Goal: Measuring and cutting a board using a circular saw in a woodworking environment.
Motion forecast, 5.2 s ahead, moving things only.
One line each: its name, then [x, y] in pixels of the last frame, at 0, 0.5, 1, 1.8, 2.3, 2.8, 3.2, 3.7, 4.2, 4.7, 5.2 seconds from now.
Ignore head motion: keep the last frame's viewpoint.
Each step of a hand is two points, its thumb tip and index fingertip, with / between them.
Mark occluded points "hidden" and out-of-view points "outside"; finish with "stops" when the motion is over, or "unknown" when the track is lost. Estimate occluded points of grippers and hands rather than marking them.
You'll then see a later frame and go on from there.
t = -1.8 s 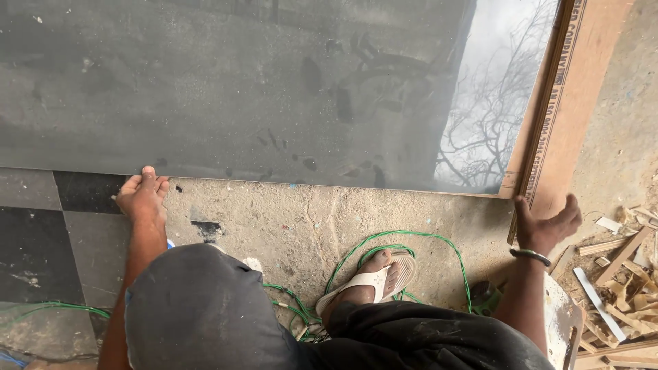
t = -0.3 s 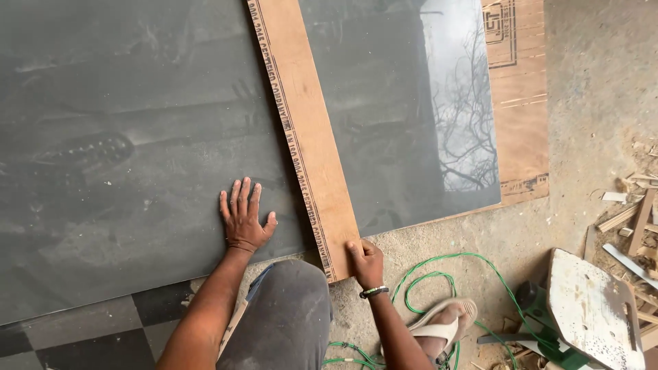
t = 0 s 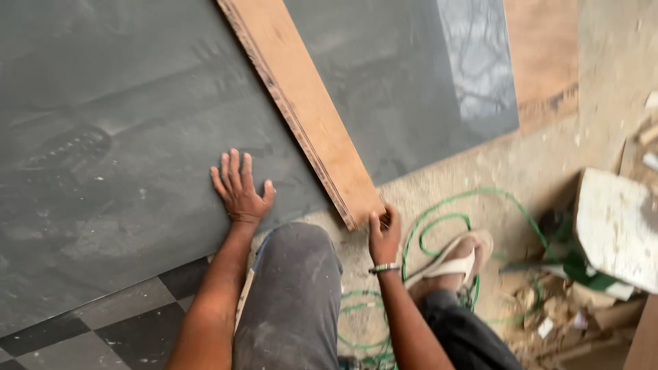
long plywood strip with printed edge: [295, 92] [289, 101] [306, 103] [307, 105] [302, 98] stops
left hand: [267, 180]/[245, 154] [278, 145]/[247, 113] [300, 108]/[263, 67] [303, 111]/[265, 68] [304, 114]/[263, 70] [304, 116]/[265, 71] [328, 65]/[257, 39] [316, 59]/[255, 39] stops
right hand: [372, 212]/[382, 204] [362, 206]/[361, 201] [367, 195]/[364, 194] stops

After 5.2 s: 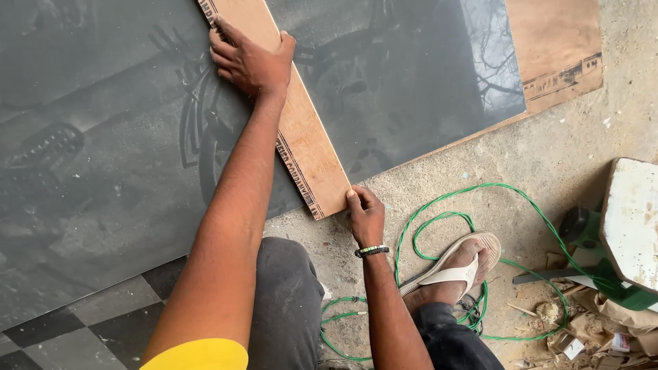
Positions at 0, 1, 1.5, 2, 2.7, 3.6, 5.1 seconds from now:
long plywood strip with printed edge: [268, 84] [241, 20] [234, 13] [248, 35] [253, 54] [247, 35] [240, 22]
green circular saw with wooden base: [622, 234] [646, 242] outside [556, 148] [424, 180] [404, 162] outside
left hand: [282, 39]/[214, 20] [251, 33]/[210, 15] [253, 30]/[210, 14] [244, 42]/[210, 21] [243, 40]/[221, 21] stops
right hand: [350, 192]/[349, 190] [622, 290]/[609, 274] outside [567, 221]/[566, 203] [457, 252]/[430, 245] [434, 245]/[412, 240] [373, 86]/[356, 111]

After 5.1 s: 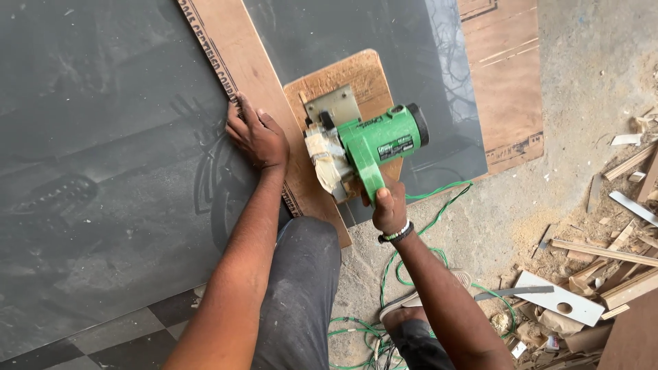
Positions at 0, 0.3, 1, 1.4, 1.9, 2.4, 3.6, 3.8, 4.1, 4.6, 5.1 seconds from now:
long plywood strip with printed edge: [259, 98] [253, 91] [221, 60] [214, 53] [211, 52] [205, 41] [270, 114] [272, 120] [257, 126] [267, 179] [267, 179]
green circular saw with wooden base: [355, 139] [335, 93] outside outside outside outside [544, 256] [538, 281] [526, 277] [515, 271] [520, 279]
left hand: [260, 110]/[238, 93] [260, 110]/[239, 93] [261, 113]/[240, 95] [263, 114]/[241, 97] [263, 113]/[242, 97] [261, 113]/[240, 96] [258, 108]/[236, 93] [258, 107]/[234, 92] [256, 104]/[232, 90] [223, 262]/[226, 259] [185, 273]/[196, 269]
right hand: [383, 188]/[363, 189] [365, 140]/[346, 148] [316, 6]/[301, 37] outside outside outside [569, 319]/[564, 315] [530, 315]/[530, 302] [502, 304]/[502, 293] [480, 291]/[477, 294] [395, 222]/[394, 222]

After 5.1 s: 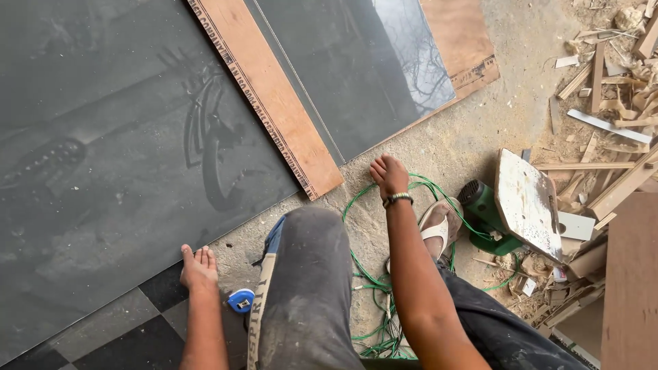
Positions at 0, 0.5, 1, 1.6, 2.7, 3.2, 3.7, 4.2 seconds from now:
long plywood strip with printed edge: [255, 67] [255, 67] [255, 67] [255, 67] [255, 67] [255, 67] [255, 67] [296, 85]
large dark grey laminate sheet: [170, 108] [173, 108] [170, 110] [168, 108] [176, 116] [173, 121] [179, 120] [167, 130]
left hand: [184, 245]/[195, 245] [189, 243]/[195, 246] [190, 243]/[196, 244] [188, 243]/[195, 245] [242, 212]/[244, 217] [214, 246]/[218, 248] [213, 251]/[217, 251] [303, 175]/[273, 141]
right hand: [387, 152]/[386, 155] [368, 141]/[369, 148] [344, 156]/[342, 162] [335, 157]/[339, 169] [368, 186]/[364, 192] [363, 168]/[361, 175] [364, 171]/[362, 177] [347, 189]/[348, 189]

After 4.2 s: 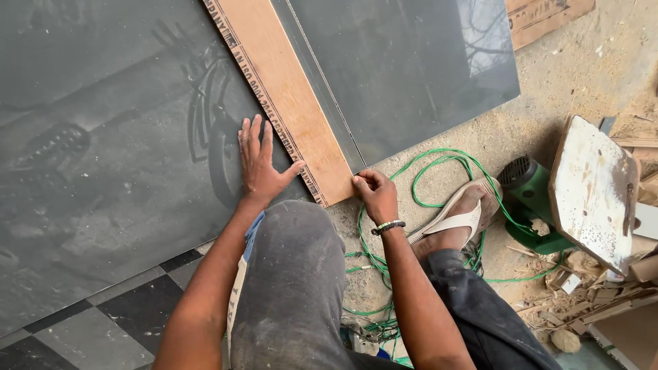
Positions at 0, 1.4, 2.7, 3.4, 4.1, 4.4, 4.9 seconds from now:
long plywood strip with printed edge: [271, 72] [259, 46] [262, 43] outside outside outside outside
green circular saw with wooden base: [576, 197] [576, 197] [576, 197] [570, 192] outside outside outside
left hand: [304, 164]/[267, 125] [299, 96]/[239, 63] [281, 0]/outside outside outside outside outside
right hand: [356, 178]/[359, 176] [356, 177]/[358, 176] [430, 192]/[419, 189] [534, 230]/[523, 219] outside outside outside

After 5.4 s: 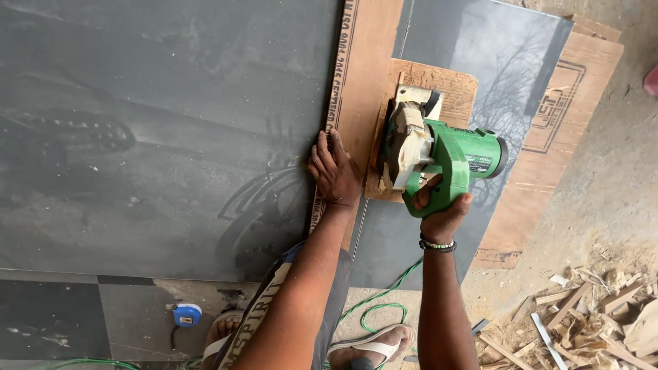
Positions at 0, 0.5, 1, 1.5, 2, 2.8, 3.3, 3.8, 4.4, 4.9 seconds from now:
long plywood strip with printed edge: [356, 103] [360, 101] [358, 97] [357, 96] [358, 93] [357, 89] [360, 132] [359, 151] [351, 163] [272, 139]
green circular saw with wooden base: [434, 144] [437, 110] [448, 74] [454, 43] [464, 10] [514, 23] [550, 334] [493, 366] outside outside
left hand: [347, 154]/[330, 131] [347, 153]/[331, 130] [349, 153]/[333, 129] [348, 153]/[332, 129] [350, 153]/[333, 127] [350, 145]/[332, 123] [353, 157]/[338, 134] [351, 153]/[334, 132] [367, 168]/[330, 135] [282, 166]/[247, 128]
right hand: [474, 197]/[433, 182] [480, 170]/[439, 154] [498, 127]/[454, 113] [512, 92]/[461, 84] [529, 52]/[476, 47] [587, 54]/[550, 31] [557, 362]/[554, 350] outside outside unknown

